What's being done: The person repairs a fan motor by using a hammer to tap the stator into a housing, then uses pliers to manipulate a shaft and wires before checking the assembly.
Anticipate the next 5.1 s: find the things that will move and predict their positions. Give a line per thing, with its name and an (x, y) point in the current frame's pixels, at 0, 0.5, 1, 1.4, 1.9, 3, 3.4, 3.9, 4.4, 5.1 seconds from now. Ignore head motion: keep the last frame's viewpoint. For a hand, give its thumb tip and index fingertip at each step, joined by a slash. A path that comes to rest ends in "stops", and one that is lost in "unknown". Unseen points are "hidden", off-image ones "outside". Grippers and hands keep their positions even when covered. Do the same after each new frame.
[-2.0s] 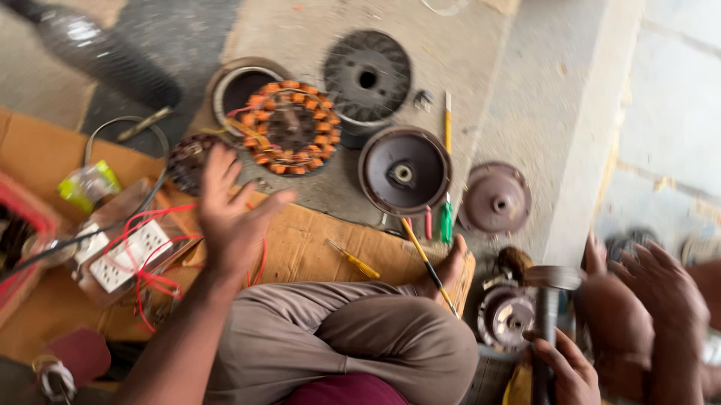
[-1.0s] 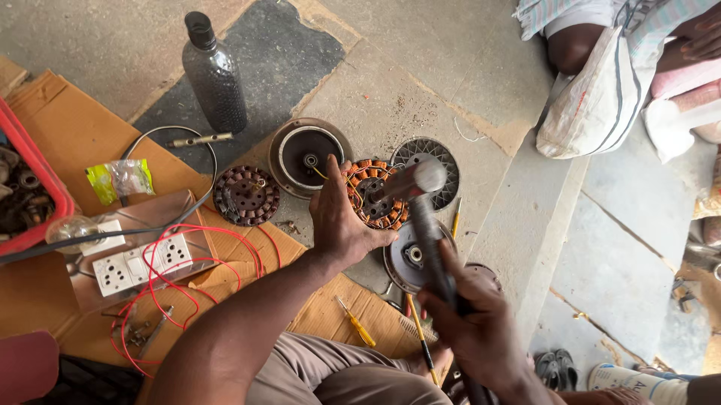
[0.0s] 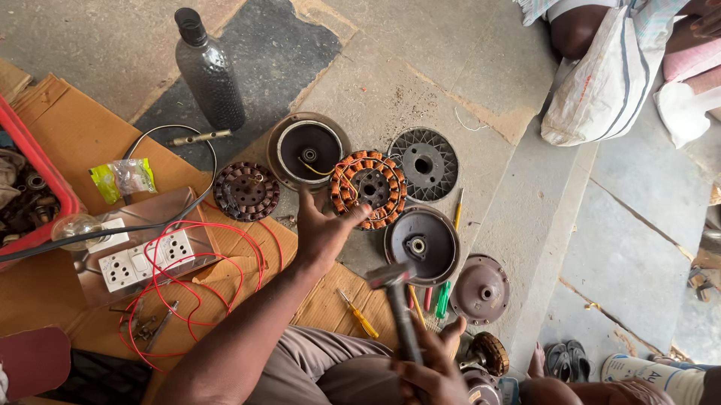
hammer with dark handle: (403, 321) (443, 311) (420, 273) (412, 250) (413, 216) (415, 230) (411, 240) (407, 228) (396, 255) (412, 231)
left hand: (366, 207)/(314, 174) (358, 180)/(332, 159) (347, 163)/(349, 171) (346, 161)/(346, 170) (344, 164)/(346, 171) (348, 160)/(349, 162) (349, 166)/(349, 166) (346, 163)/(342, 173) (347, 167)/(342, 186) (347, 164)/(345, 176)
right hand: (402, 367)/(409, 315) (426, 372)/(446, 312) (404, 252)/(417, 215) (391, 234)/(403, 203) (408, 219)/(433, 182) (407, 220)/(423, 190) (403, 230)/(418, 197) (406, 228)/(422, 194) (380, 239)/(372, 245) (412, 237)/(430, 202)

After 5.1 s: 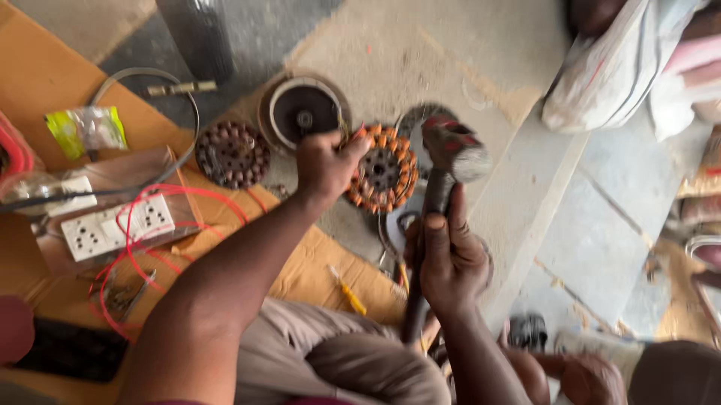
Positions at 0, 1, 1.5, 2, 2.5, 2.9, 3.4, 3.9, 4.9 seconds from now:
hammer with dark handle: (435, 219) (400, 237) (402, 236) (413, 237) (375, 321) (370, 337) (361, 358) (359, 353) (364, 348)
stator with bright copper coils: (377, 169) (375, 165) (372, 167) (369, 160) (369, 182) (385, 217) (370, 218) (358, 167) (363, 167)
left hand: (360, 135)/(355, 148) (361, 139)/(354, 159) (360, 136)/(350, 157) (359, 138)/(345, 162) (369, 183)/(361, 160) (389, 222)/(388, 199) (392, 216)/(393, 192) (375, 183)/(373, 152) (381, 163)/(369, 154)
right hand: (436, 226)/(456, 190) (386, 215)/(403, 177) (393, 216)/(404, 186) (411, 226)/(418, 188) (374, 347)/(380, 300) (375, 350)/(376, 300) (362, 359)/(356, 341) (365, 348)/(361, 298) (366, 312)/(356, 318)

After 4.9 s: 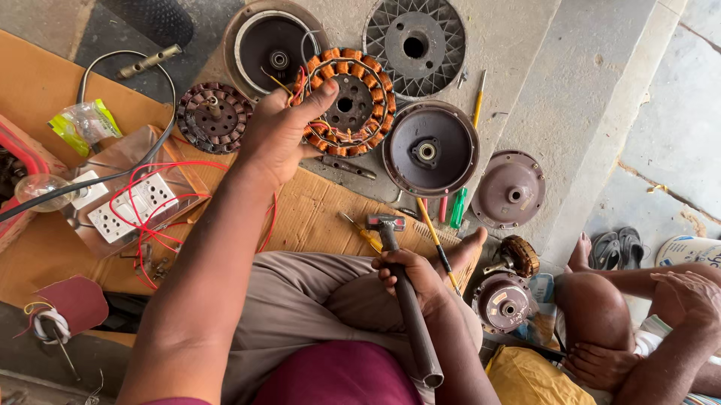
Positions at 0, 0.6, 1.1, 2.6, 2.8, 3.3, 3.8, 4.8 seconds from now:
stator with bright copper coils: (344, 102) (336, 95) (307, 96) (275, 211) stops
steel motor shaft: (347, 166) (347, 166) (347, 166) (329, 184) (306, 229) (269, 248) (266, 251) (263, 254)
dark bowl-shaped motor cover: (429, 149) (429, 149) (429, 149) (429, 149) (429, 149) (435, 145) (471, 105) (452, 115)
red-handled pliers: (443, 209) (443, 209) (443, 209) (443, 209) (443, 209) (443, 209) (443, 209) (456, 164)
left hand: (326, 89)/(324, 83) (337, 138)/(329, 119) (288, 123)/(287, 102) (274, 222)/(274, 212) (321, 234)/(329, 236) (276, 257)/(283, 259) (270, 266)/(280, 265) (269, 270)/(279, 268)
right hand: (385, 254)/(377, 261) (399, 286)/(406, 240) (391, 261)/(402, 239) (357, 230)/(346, 234) (376, 274)/(364, 272) (450, 166)/(453, 172) (471, 134)/(469, 136) (442, 187)/(453, 180)

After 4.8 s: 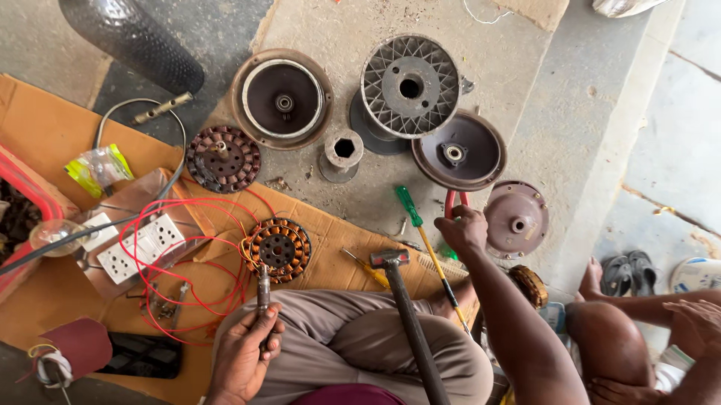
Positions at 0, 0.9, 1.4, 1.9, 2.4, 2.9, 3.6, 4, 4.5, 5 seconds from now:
steel motor shaft: (264, 298) (274, 263) (328, 164) (332, 158) stops
red-handled pliers: (455, 202) (487, 293) (490, 351) (410, 274) (342, 205) (329, 207) (322, 208) (339, 219) (351, 200) (310, 219)
left hand: (269, 313)/(279, 310) (269, 273)/(288, 278) (325, 170)/(324, 162) (316, 152)/(314, 149) (322, 151)/(317, 152) (325, 153)/(319, 155) stops
right hand: (441, 223)/(451, 216) (478, 321)/(476, 269) (512, 389)/(472, 312) (439, 331)/(457, 251) (396, 260)/(429, 185) (389, 255)/(423, 182) (388, 259)/(417, 186) (399, 240)/(469, 194) (402, 255)/(436, 177) (383, 253)/(416, 178)

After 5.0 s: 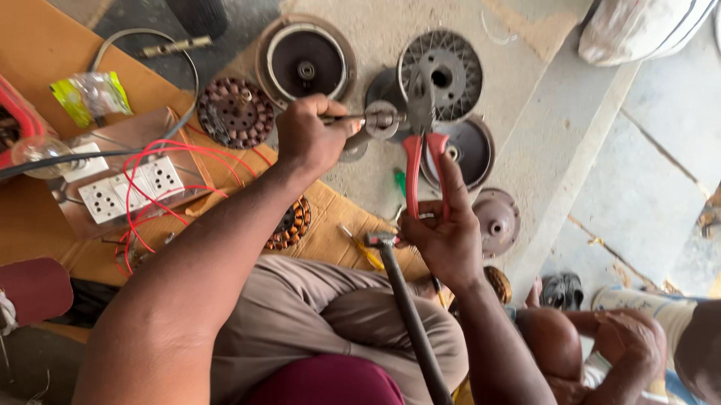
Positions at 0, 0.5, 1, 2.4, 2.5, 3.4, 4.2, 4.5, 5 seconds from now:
red-handled pliers: (425, 138) (400, 143) (549, 105) (533, 110) (465, 150) (419, 144) (418, 144) (540, 116) (452, 132)
right hand: (406, 215)/(449, 150) (398, 211)/(420, 169) (447, 208)/(536, 155) (455, 207)/(548, 163) (418, 197)/(469, 148) (401, 227)/(441, 161) (404, 228)/(441, 160) (454, 204)/(549, 166) (426, 223)/(467, 148)

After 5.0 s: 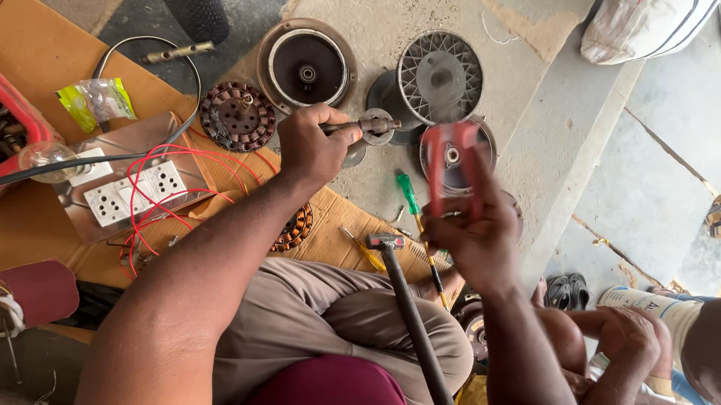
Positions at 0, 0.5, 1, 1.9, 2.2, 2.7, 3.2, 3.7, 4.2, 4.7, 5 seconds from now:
red-handled pliers: (451, 137) (413, 147) (397, 150) (423, 147) (565, 115) (420, 153) (416, 148) (456, 157) (492, 126) (413, 160) (493, 187)
right hand: (425, 228)/(466, 153) (403, 235)/(439, 164) (401, 219)/(424, 175) (408, 231)/(447, 160) (456, 214)/(545, 159) (413, 234)/(447, 163) (403, 242)/(435, 173) (426, 203)/(497, 156) (437, 227)/(491, 153) (401, 240)/(434, 166) (449, 276)/(447, 198)

